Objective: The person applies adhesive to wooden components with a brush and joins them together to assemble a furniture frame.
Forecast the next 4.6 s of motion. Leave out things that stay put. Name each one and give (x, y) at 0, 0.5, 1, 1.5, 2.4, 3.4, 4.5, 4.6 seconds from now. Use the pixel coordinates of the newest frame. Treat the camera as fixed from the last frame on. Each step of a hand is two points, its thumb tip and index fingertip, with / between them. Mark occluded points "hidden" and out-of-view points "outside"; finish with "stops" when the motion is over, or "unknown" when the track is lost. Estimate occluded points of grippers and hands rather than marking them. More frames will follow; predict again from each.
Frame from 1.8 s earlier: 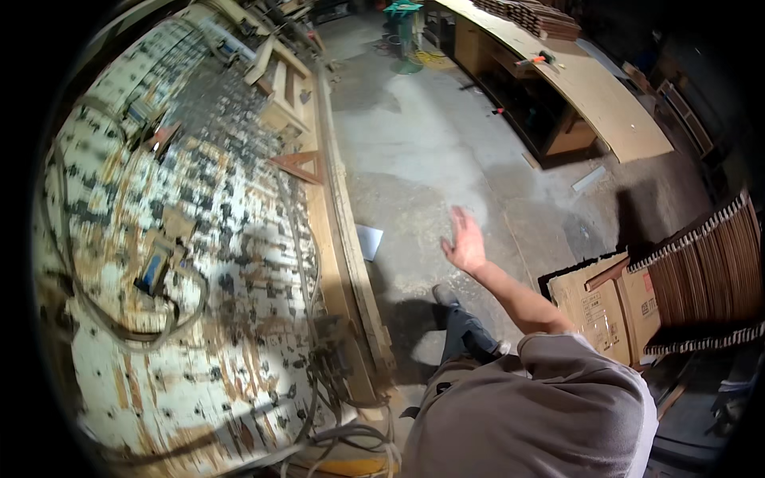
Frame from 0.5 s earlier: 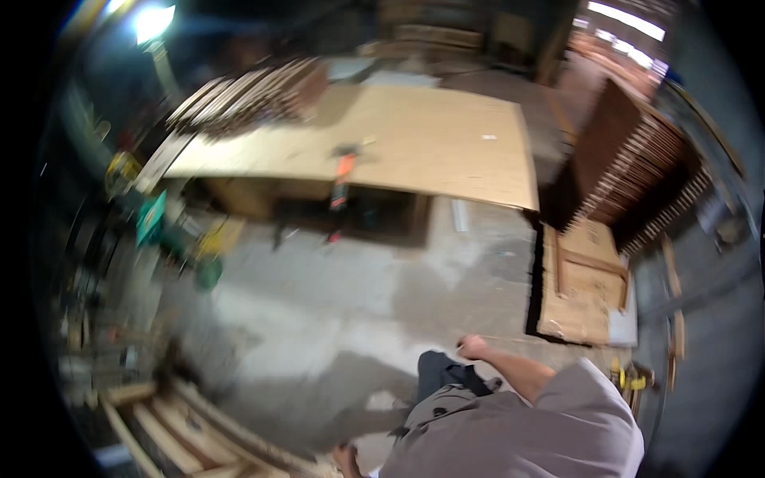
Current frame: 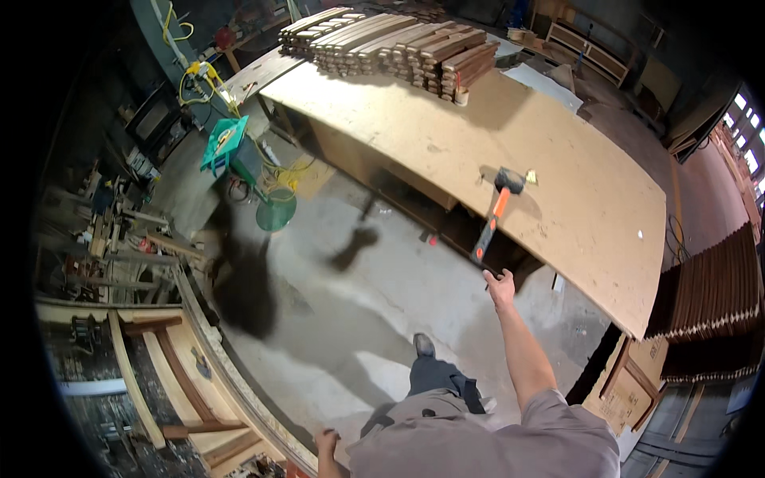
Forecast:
rubber mallet with orange handle: (498, 207) (535, 201) (532, 195) stops
shaped wooden leg with mortise: hidden hidden hidden (319, 14) (319, 14) (320, 20) (336, 60) (340, 70)
shaped wooden leg with mortise: hidden hidden (445, 50) (445, 50) (445, 50) (442, 51) (405, 76) (405, 91)
left hand: (337, 432)/(335, 428) (320, 348)/(321, 348) (308, 200)/(311, 197) (310, 111)/(312, 109) (293, 78)/(295, 76) (307, 34)/(302, 33) (317, 75)/(320, 64) (321, 82)/(324, 72)
right hand: (487, 273)/(506, 271) (533, 255)/(538, 258) (425, 194)/(427, 193) (387, 149)/(391, 153) (405, 47)/(412, 40) (419, 59)/(438, 48) (356, 91)/(376, 92) (360, 106)/(377, 104)

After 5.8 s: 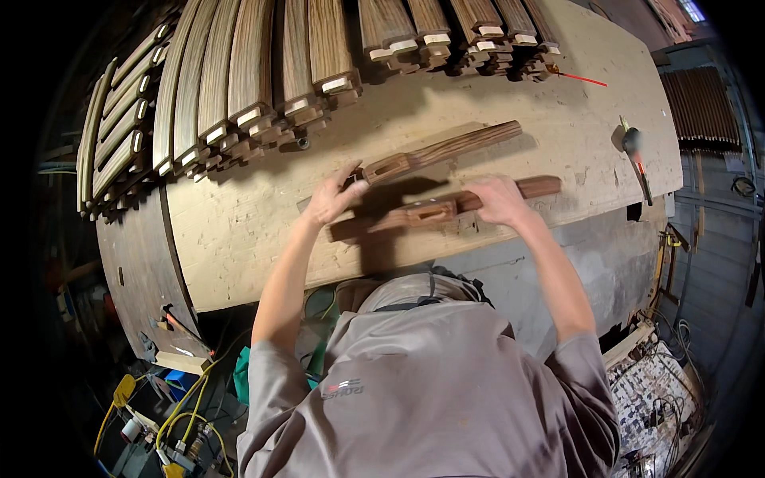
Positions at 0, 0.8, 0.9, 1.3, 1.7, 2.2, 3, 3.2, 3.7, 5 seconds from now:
shaped wooden leg with mortise: (418, 159) (464, 156) (475, 154) (484, 150) (481, 152) (497, 140) stops
shaped wooden leg with mortise: (447, 208) (465, 170) (474, 168) (481, 171) (480, 173) (499, 158) stops
red-handled glue brush: (578, 78) (578, 78) (578, 78) (578, 78) (577, 75) (588, 86) (546, 128) (543, 128) (529, 126) (596, 70)
left hand: (370, 188)/(358, 161) (434, 184)/(420, 150) (440, 183)/(426, 148) (442, 186)/(422, 153) (438, 189)/(421, 154) (459, 176)/(442, 143) (467, 168)/(456, 135) (465, 167)/(457, 136) (467, 173)/(458, 137) (484, 166)/(469, 134)
right hand: (488, 204)/(472, 187) (507, 162)/(503, 133) (521, 140)/(525, 119) (564, 72)/(562, 71) (559, 75)/(559, 76) (576, 84)/(572, 88) (538, 127)/(534, 134) (529, 129)/(528, 134) (511, 138)/(509, 135) (565, 77)/(564, 79)

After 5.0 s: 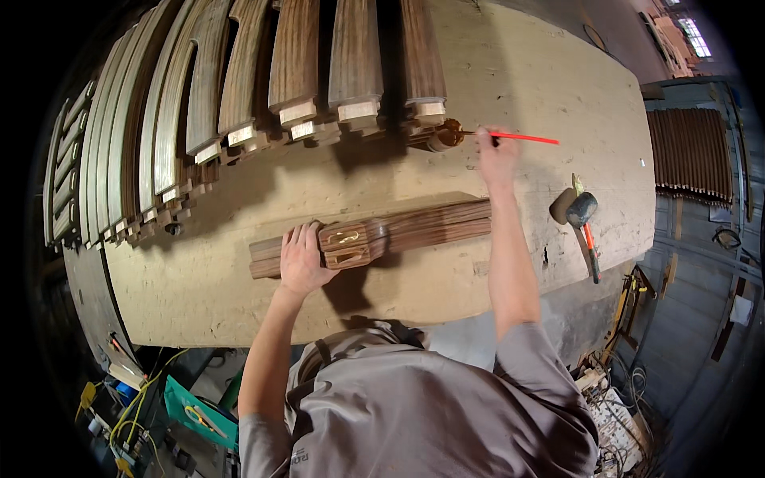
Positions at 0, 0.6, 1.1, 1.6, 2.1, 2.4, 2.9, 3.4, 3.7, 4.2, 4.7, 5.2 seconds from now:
shaped wooden leg with mortise: (375, 227) (375, 227) (375, 227) (375, 227) (375, 227) (375, 227) (357, 205) (346, 197) stops
shaped wooden leg with mortise: (377, 249) (377, 249) (377, 249) (377, 249) (377, 249) (377, 249) (362, 232) (369, 213) (353, 229) stops
red-handled glue brush: (502, 135) (495, 198) (369, 285) (286, 314) (275, 329) (510, 189) (476, 131) (477, 129) (477, 129) (498, 115) (462, 125) (545, 192)
long curved wooden rail with tenons: (134, 114) (134, 114) (134, 114) (134, 114) (134, 114) (134, 114) (134, 114) (134, 114) (164, 83) (161, 163) (157, 190) (186, 170)
left hand: (340, 258)/(320, 223) (334, 254)/(318, 219) (338, 251)/(322, 219) (337, 248)/(326, 224) (340, 251)/(325, 220) (325, 251)/(317, 220) (323, 258)/(301, 204) (160, 188)/(137, 188) (150, 155)/(132, 163) (174, 258)/(161, 249) (178, 293)/(181, 278) (174, 256)/(188, 243)
right hand: (481, 130)/(481, 132) (509, 179)/(504, 184) (418, 243)/(416, 249) (369, 262)/(369, 256) (366, 269)/(371, 266) (515, 158)/(509, 159) (474, 133)/(482, 122) (472, 217)/(474, 206) (448, 252)/(452, 242) (484, 116)/(486, 123) (463, 125)/(462, 123) (550, 166)/(536, 169)

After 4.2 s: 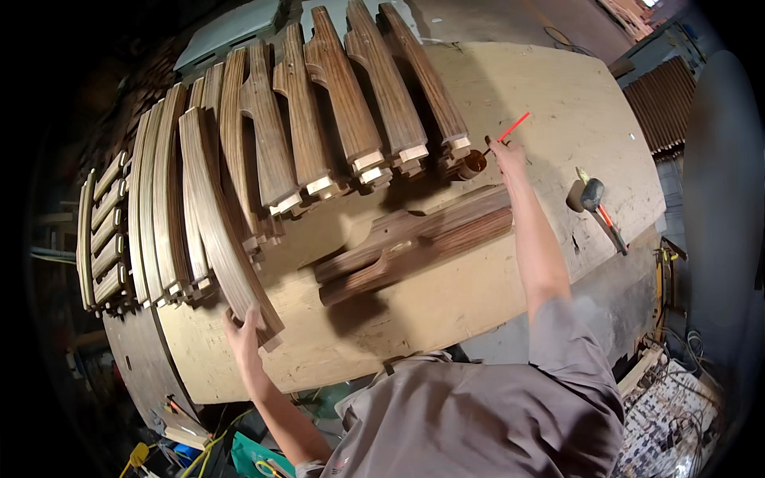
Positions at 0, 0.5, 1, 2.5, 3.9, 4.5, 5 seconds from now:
red-handled glue brush: (503, 135) (482, 149) (554, 178) (310, 367) (403, 337) (230, 279) (219, 264)
long curved wooden rail with tenons: (219, 227) (224, 250) (235, 251) (237, 279) (236, 307) (248, 329) (244, 329)
left hand: (254, 304)/(235, 301) (262, 335)/(261, 324) (254, 302)/(265, 292) (241, 287)/(270, 280) (264, 379)/(262, 361) (266, 316)/(225, 310) (270, 324)/(225, 313)
right hand: (492, 140)/(495, 145) (480, 151)/(478, 150) (552, 161)/(543, 166) (346, 326)/(350, 332) (421, 301)/(424, 309) (244, 256)/(246, 253) (230, 247)/(233, 242)

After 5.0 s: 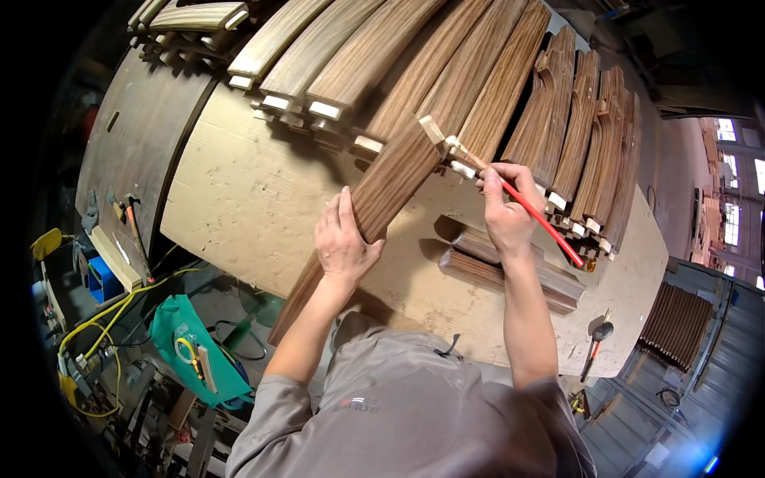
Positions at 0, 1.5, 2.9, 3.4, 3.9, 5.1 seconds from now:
red-handled glue brush: (514, 194) (490, 156) (617, 277) stops
long curved wooden rail with tenons: (355, 223) (329, 212) (625, 297) (667, 354) (655, 354) (647, 346)
left hand: (376, 237)/(346, 187) (318, 231)/(342, 200) (677, 311)/(698, 226) (711, 386)/(736, 306) (502, 248)/(502, 231) (498, 270)/(500, 254)
right hand: (486, 166)/(491, 166) (472, 143)/(472, 141) (587, 342)/(612, 293) (634, 355)/(649, 328) (658, 355)/(670, 350) (667, 349)/(664, 347)

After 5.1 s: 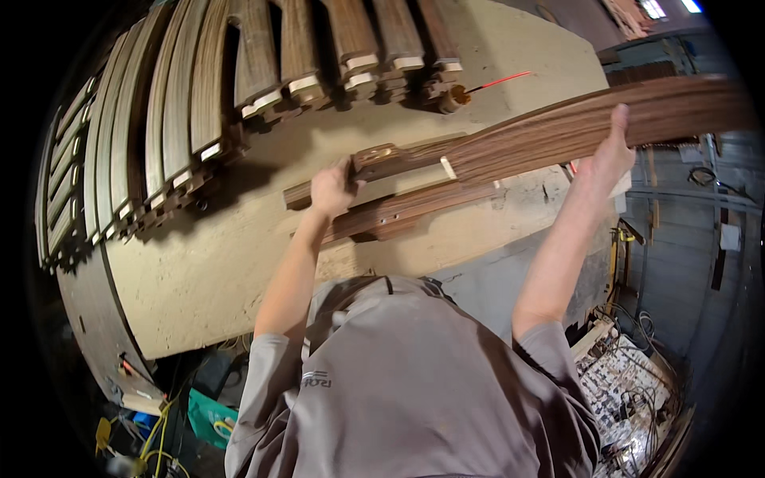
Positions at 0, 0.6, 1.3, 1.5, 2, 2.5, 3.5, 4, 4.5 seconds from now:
shaped wooden leg with mortise: (397, 160) (392, 160) (399, 158) (387, 166) (381, 170) stops
long curved wooden rail with tenons: (598, 123) (605, 138) (573, 134) (560, 164) (540, 132) (532, 120) (555, 141) (539, 95) (541, 97)
left hand: (363, 181)/(353, 166) (357, 182)/(347, 167) (372, 173)/(363, 152) (371, 180)/(361, 159) (376, 180)/(365, 147) (393, 181)/(384, 142) (382, 193)/(378, 151) (378, 178)/(369, 133) (376, 177)/(374, 134)
right hand: (624, 104)/(626, 110) (619, 135)/(619, 139) (628, 208)/(647, 173) (612, 197)/(612, 154) (596, 150)/(576, 106) (605, 126)/(571, 83) (689, 148)/(647, 103) (676, 96)/(652, 56) (665, 87)/(639, 50)

